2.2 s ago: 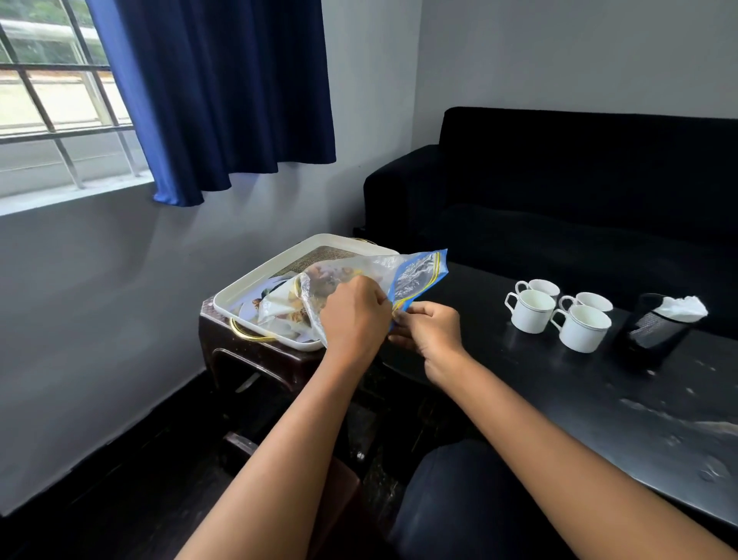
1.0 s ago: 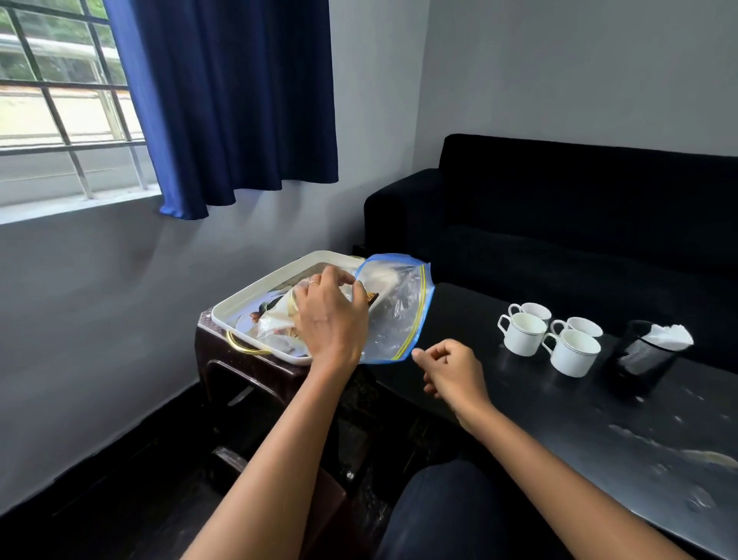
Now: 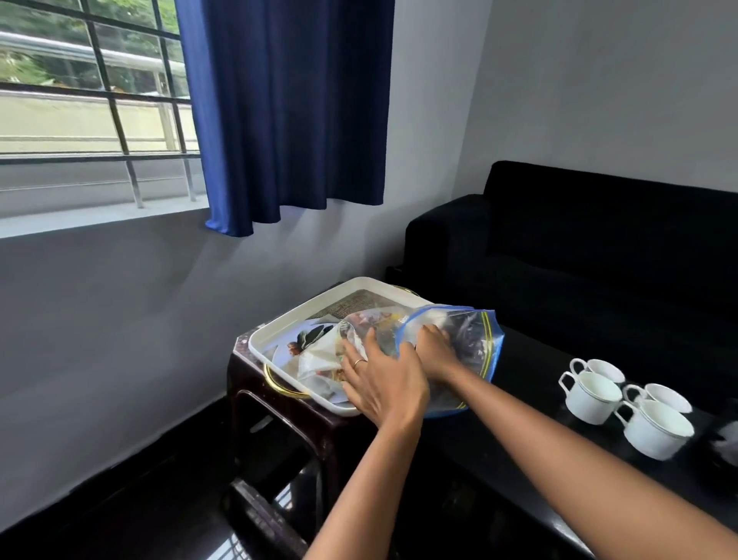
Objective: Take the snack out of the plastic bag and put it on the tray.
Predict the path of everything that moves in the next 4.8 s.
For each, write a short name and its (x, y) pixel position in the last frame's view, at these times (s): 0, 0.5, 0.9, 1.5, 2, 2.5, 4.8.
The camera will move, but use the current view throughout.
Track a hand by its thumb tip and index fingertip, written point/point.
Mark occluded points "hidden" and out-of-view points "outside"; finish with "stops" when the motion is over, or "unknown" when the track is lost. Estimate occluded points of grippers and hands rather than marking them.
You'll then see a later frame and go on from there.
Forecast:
clear zip bag with blue seal: (409, 341) (407, 342) (400, 339) (422, 348) (429, 339) (420, 353) (391, 328)
green snack packet: (431, 347) (434, 343) (436, 340) (519, 342) (517, 285) (412, 289) (408, 293)
left hand: (400, 344)/(367, 323) (413, 335)/(367, 321) (409, 342)/(371, 320) (417, 353)/(389, 312) (450, 369)/(452, 319) (458, 394)/(454, 341) (426, 328)/(410, 301)
right hand: (400, 351)/(419, 339) (402, 342)/(408, 331) (433, 352)/(441, 313) (541, 384)/(555, 322) (532, 318)/(558, 277) (420, 304)/(429, 284) (421, 336)/(422, 335)

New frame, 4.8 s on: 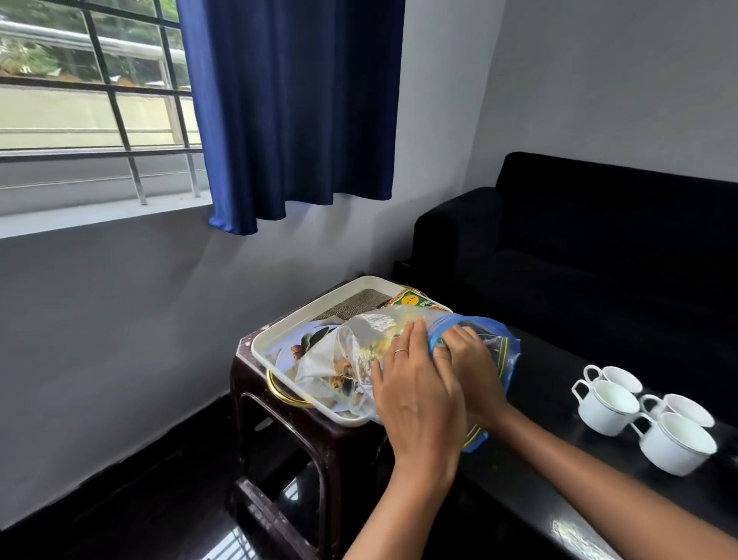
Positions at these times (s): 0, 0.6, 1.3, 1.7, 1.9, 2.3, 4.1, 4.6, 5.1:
clear zip bag with blue seal: (398, 341) (409, 363) (350, 363) (361, 363) (367, 363) (380, 364) (434, 387) (329, 324) (303, 296)
yellow snack packet: (386, 335) (515, 360) (422, 320) (390, 333) (376, 339) (375, 346) stops
maroon Mixture snack packet: (348, 375) (348, 376) (348, 376) hidden hidden hidden hidden (462, 396) (385, 388)
left hand: (436, 342)/(419, 312) (367, 327)/(367, 311) (235, 319)/(233, 290) unknown
right hand: (430, 347)/(430, 345) (566, 374)/(561, 331) (437, 325)/(441, 308) unknown

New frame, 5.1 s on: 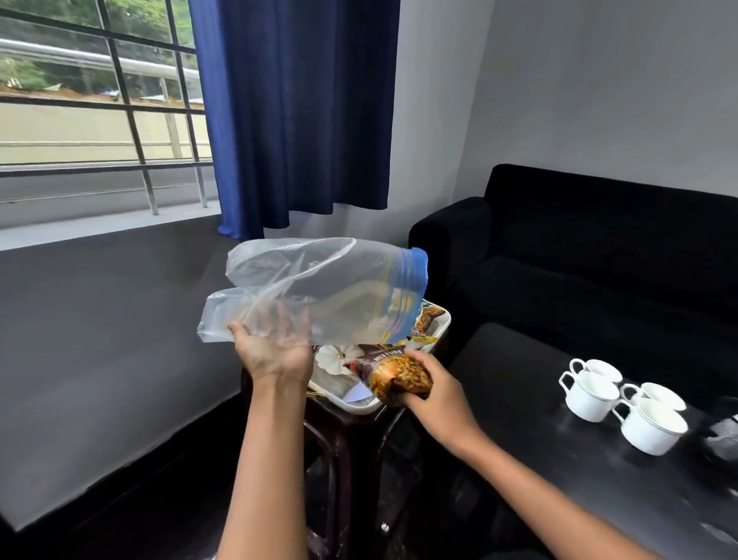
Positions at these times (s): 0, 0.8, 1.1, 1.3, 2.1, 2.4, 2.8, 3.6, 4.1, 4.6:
clear zip bag with blue seal: (317, 294) (311, 293) (334, 285) (373, 257) (447, 301) (433, 308) (466, 341) (539, 344) (720, 481) outside
maroon Mixture snack packet: (392, 376) (357, 371) stops
left hand: (231, 320)/(269, 292) (228, 308)/(263, 288) (254, 297)/(286, 280) (291, 286)/(321, 268) (407, 318)/(424, 317) (444, 295)/(470, 316) (476, 350)/(424, 302) (537, 398)/(517, 318) outside/(704, 448) outside
right hand: (398, 396)/(399, 351) (385, 368)/(394, 366) (401, 346)/(388, 346) (429, 309)/(400, 316) (514, 345)/(519, 327) (461, 365)/(465, 317) (447, 389)/(427, 357) (540, 387)/(559, 335) (723, 522)/(698, 451) outside

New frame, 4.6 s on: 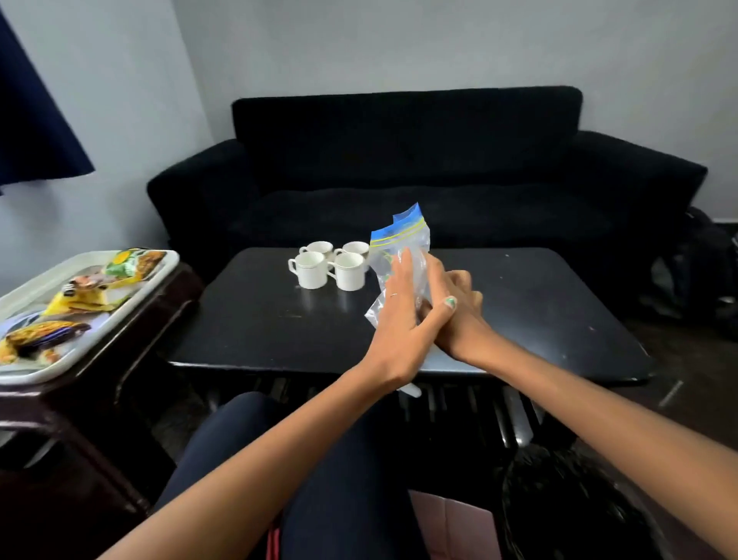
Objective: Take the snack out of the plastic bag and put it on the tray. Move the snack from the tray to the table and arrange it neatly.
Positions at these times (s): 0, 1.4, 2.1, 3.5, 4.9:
clear zip bag with blue seal: (398, 254) (572, 524) (588, 557) hidden hidden
maroon Mixture snack packet: (35, 341) (35, 341) (35, 341) (35, 341) (20, 343)
left hand: (458, 297)/(405, 244) outside/(588, 532) outside/(575, 529) (319, 313)/(315, 256) (3, 352)/(5, 367)
right hand: (411, 295)/(413, 249) (570, 546)/(574, 530) outside/(556, 559) (430, 344)/(398, 288) (23, 337)/(31, 321)

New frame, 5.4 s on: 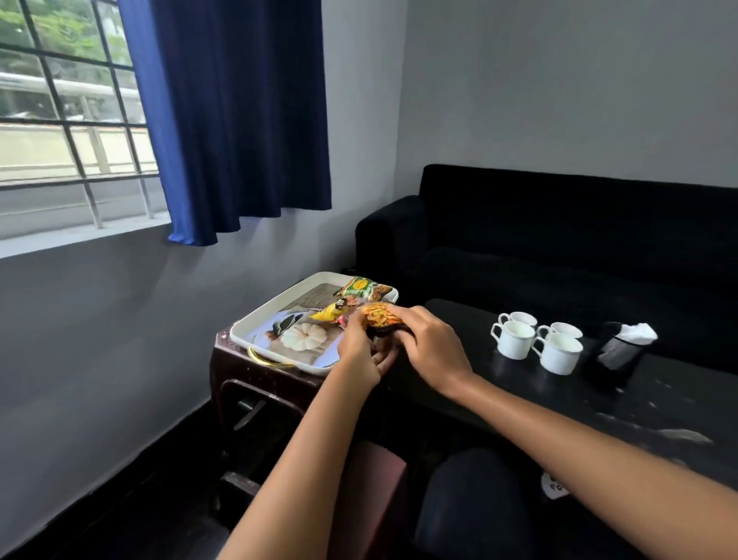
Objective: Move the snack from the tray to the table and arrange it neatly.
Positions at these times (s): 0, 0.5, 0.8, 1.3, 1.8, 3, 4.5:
maroon Mixture snack packet: (379, 316) (573, 378) (627, 420) (631, 426) (627, 421) (621, 420) (635, 435)
left hand: (367, 308)/(377, 321) (543, 367)/(542, 370) (581, 411)/(580, 401) (570, 412)/(589, 396) (565, 417)/(567, 428) (554, 413)/(567, 433) (550, 369)/(558, 375)
right hand: (397, 330)/(389, 300) (558, 382)/(561, 355) (608, 428)/(615, 392) (605, 435)/(628, 389) (612, 432)/(642, 383) (596, 443)/(634, 384) (606, 434)/(608, 397)

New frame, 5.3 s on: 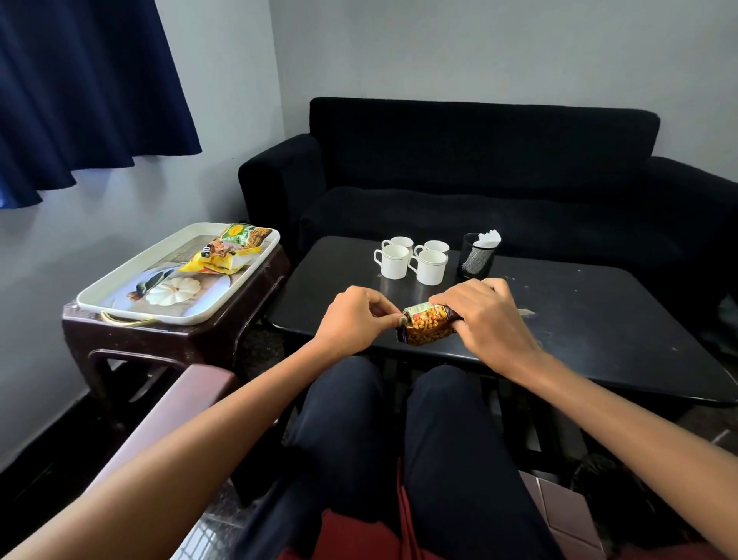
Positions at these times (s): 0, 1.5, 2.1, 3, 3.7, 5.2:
maroon Mixture snack packet: (428, 322) (438, 322) (417, 317) (400, 309) (393, 309) (372, 290)
left hand: (404, 316)/(402, 319) (427, 325)/(409, 281) (425, 313)/(422, 308) (370, 275)/(380, 290) (382, 325)/(377, 334) (362, 325)/(355, 300)
right hand: (459, 326)/(434, 303) (442, 294)/(436, 296) (467, 261)/(458, 252) (414, 315)/(415, 312) (407, 318)/(401, 320) (366, 315)/(374, 288)

